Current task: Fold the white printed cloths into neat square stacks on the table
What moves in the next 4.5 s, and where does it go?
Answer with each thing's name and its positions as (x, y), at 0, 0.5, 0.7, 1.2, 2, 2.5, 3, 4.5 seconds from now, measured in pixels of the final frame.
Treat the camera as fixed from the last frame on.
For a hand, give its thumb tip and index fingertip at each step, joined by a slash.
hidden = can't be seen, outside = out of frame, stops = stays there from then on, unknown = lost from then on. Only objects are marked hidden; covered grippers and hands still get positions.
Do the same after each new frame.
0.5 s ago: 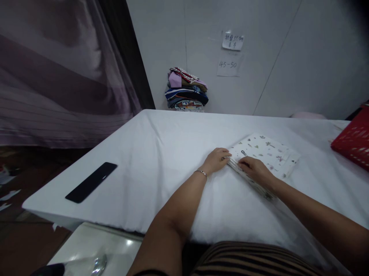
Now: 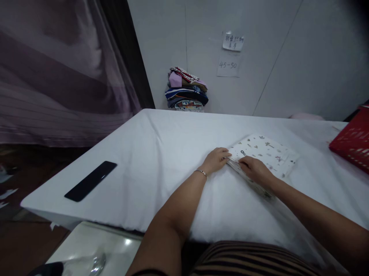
left hand: (227, 159)/(232, 156) (228, 159)/(231, 156) (227, 159)/(232, 157) (227, 159)/(232, 157) (225, 158)/(231, 157) (226, 159)/(231, 157) (224, 158)/(229, 157) (220, 156)/(224, 154)
right hand: (240, 164)/(238, 166) (238, 166)/(238, 167) (239, 166)/(238, 167) (239, 165)/(238, 167) (240, 166)/(239, 169) (240, 165)/(237, 167) (238, 169)/(238, 170) (250, 179)/(240, 169)

